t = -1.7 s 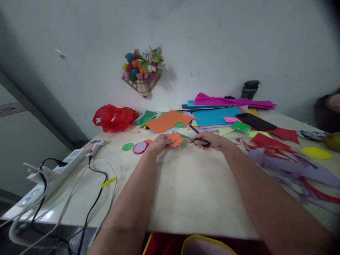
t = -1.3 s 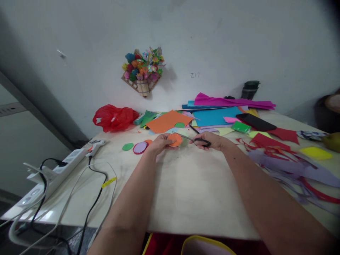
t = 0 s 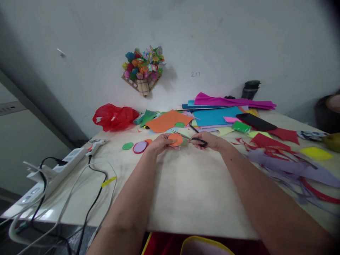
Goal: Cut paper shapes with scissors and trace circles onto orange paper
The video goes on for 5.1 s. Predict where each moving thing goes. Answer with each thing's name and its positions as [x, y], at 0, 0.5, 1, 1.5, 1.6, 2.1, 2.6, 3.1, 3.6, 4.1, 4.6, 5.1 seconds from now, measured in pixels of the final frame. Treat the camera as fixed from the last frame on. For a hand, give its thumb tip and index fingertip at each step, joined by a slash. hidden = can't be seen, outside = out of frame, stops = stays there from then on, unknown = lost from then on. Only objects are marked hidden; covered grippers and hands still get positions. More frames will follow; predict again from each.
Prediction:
black-handled scissors: [191, 140] [191, 141] [192, 141] [193, 142] [193, 142] [193, 143] [196, 137] [196, 138] [189, 145] [188, 148] stops
orange paper circle: [175, 140] [175, 141] [174, 142] [175, 144] [175, 144] [174, 144] [174, 141] [172, 135] [173, 132] [179, 135] [180, 134] [183, 130]
pale green paper scrap: [185, 142] [185, 142] [185, 142] [185, 140] [185, 140] [185, 140] [186, 140] [204, 141] stops
left hand: [177, 141]/[176, 140] [176, 143]/[175, 140] [175, 144]/[177, 141] [175, 146]/[178, 143] [175, 146]/[178, 143] [175, 146]/[178, 144] [176, 143]/[177, 141] [175, 136]/[175, 137] [175, 134]/[174, 136] [180, 136]/[179, 140] [178, 136]/[176, 138] [174, 133]/[173, 137]
right hand: [193, 143]/[196, 145] [193, 144]/[192, 146] [192, 146]/[192, 148] [191, 148]/[190, 148] [191, 148]/[190, 148] [193, 148]/[191, 148] [196, 139]/[196, 143] [191, 140]/[194, 142] [191, 144]/[188, 142] [182, 133]/[185, 138] [184, 134]/[186, 138] [188, 131]/[187, 134]

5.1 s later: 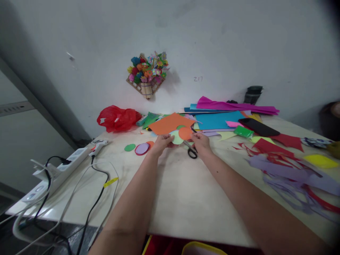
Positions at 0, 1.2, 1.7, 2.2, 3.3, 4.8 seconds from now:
black-handled scissors: [191, 149] [191, 149] [191, 149] [191, 149] [193, 146] [177, 149]
orange paper circle: [185, 133] [175, 137] [159, 142] [144, 146] stops
pale green paper circle: [176, 137] [183, 134] [182, 136] [180, 135] [172, 139] [175, 139]
pale green paper scrap: [206, 145] [206, 145] [206, 145] [206, 145] [206, 145] [195, 137]
left hand: [176, 136]/[175, 140] [173, 133]/[173, 138] [144, 139]/[142, 138] unknown
right hand: [190, 135]/[189, 137] [182, 140]/[182, 138] [183, 141]/[182, 139] [183, 140]/[182, 138] [196, 151]/[193, 145] [199, 137]/[199, 138]

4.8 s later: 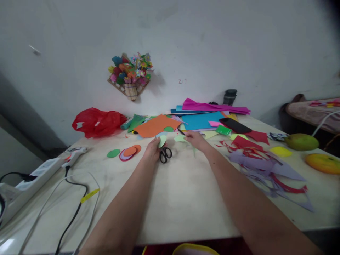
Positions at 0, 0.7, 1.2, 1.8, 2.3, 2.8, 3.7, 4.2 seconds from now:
black-handled scissors: [164, 152] [165, 153] [165, 152] [165, 152] [170, 152] [171, 150] [193, 147] [205, 145]
pale green paper circle: [162, 141] [162, 142] [162, 141] [161, 141] [164, 140] [165, 138] [168, 142] [171, 143]
pale green paper scrap: [181, 139] [198, 130] [244, 146] [242, 143] stops
right hand: [185, 138]/[185, 139] [200, 128]/[200, 127] [224, 127]/[224, 123] [174, 151]/[173, 144] unknown

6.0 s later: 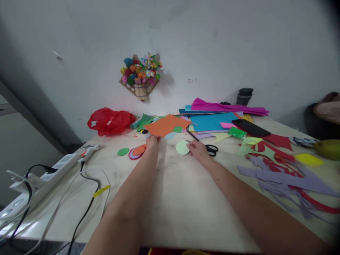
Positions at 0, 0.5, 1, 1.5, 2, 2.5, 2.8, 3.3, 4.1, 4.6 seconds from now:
pale green paper circle: [183, 147] [184, 143] [189, 139] [190, 139] [185, 149] [184, 149] [179, 144] [174, 149] stops
orange paper sheet: [166, 126] [169, 129] [179, 133] [190, 137] [190, 138] stops
left hand: [158, 136]/[156, 132] [162, 141]/[161, 141] [174, 143]/[168, 140] [182, 150]/[180, 143] [171, 151]/[176, 146] [168, 149]/[168, 144] [164, 148]/[165, 144] [165, 145]/[162, 141] [167, 146]/[162, 140] [168, 148]/[162, 141]
right hand: [187, 145]/[188, 148] [189, 142]/[190, 146] [195, 139]/[194, 140] [196, 139]/[195, 142] [190, 145]/[190, 150] [189, 145]/[189, 149] [184, 140]/[183, 144] [179, 145]/[179, 149] [178, 144]/[178, 146] [179, 146]/[177, 143]

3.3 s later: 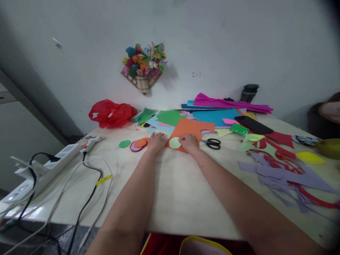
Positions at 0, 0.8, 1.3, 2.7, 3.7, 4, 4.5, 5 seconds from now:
black-handled scissors: [208, 142] [208, 142] [208, 142] [208, 142] [208, 142] [208, 142] [221, 144] [232, 145]
right hand: [180, 139]/[179, 143] [179, 139]/[179, 141] [180, 140]/[178, 137] [175, 145]/[176, 139] [174, 145]/[174, 140] [180, 139]/[179, 135] [203, 141]/[202, 136] [207, 136]/[206, 135]

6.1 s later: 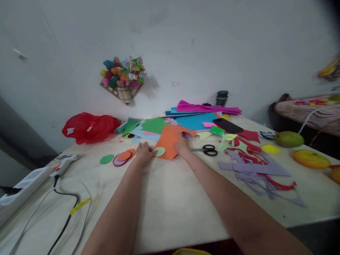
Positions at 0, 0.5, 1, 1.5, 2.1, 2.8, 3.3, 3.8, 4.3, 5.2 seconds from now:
pale green paper circle: [159, 152] [154, 145] [158, 148] [162, 150] [163, 153] stops
orange paper sheet: [171, 140] [163, 132] [166, 136] [167, 137] [171, 141] [172, 138] stops
black pencil: hidden hidden [180, 136] [182, 129] [174, 133] [177, 141] [175, 138] [169, 141] [170, 138] [171, 135]
left hand: [157, 151]/[152, 153] [150, 145]/[147, 147] [156, 149]/[153, 148] [159, 152]/[156, 151] [159, 153]/[153, 147] [162, 153]/[157, 145] [162, 153]/[154, 143] [162, 153]/[152, 143] stops
right hand: [176, 145]/[175, 132] [173, 136]/[168, 124] [182, 139]/[180, 135] [180, 132]/[179, 131] [177, 126]/[176, 130] [171, 136]/[171, 140] [167, 139]/[167, 142] [160, 145]/[161, 147] [161, 145]/[162, 145] [162, 142]/[162, 143]

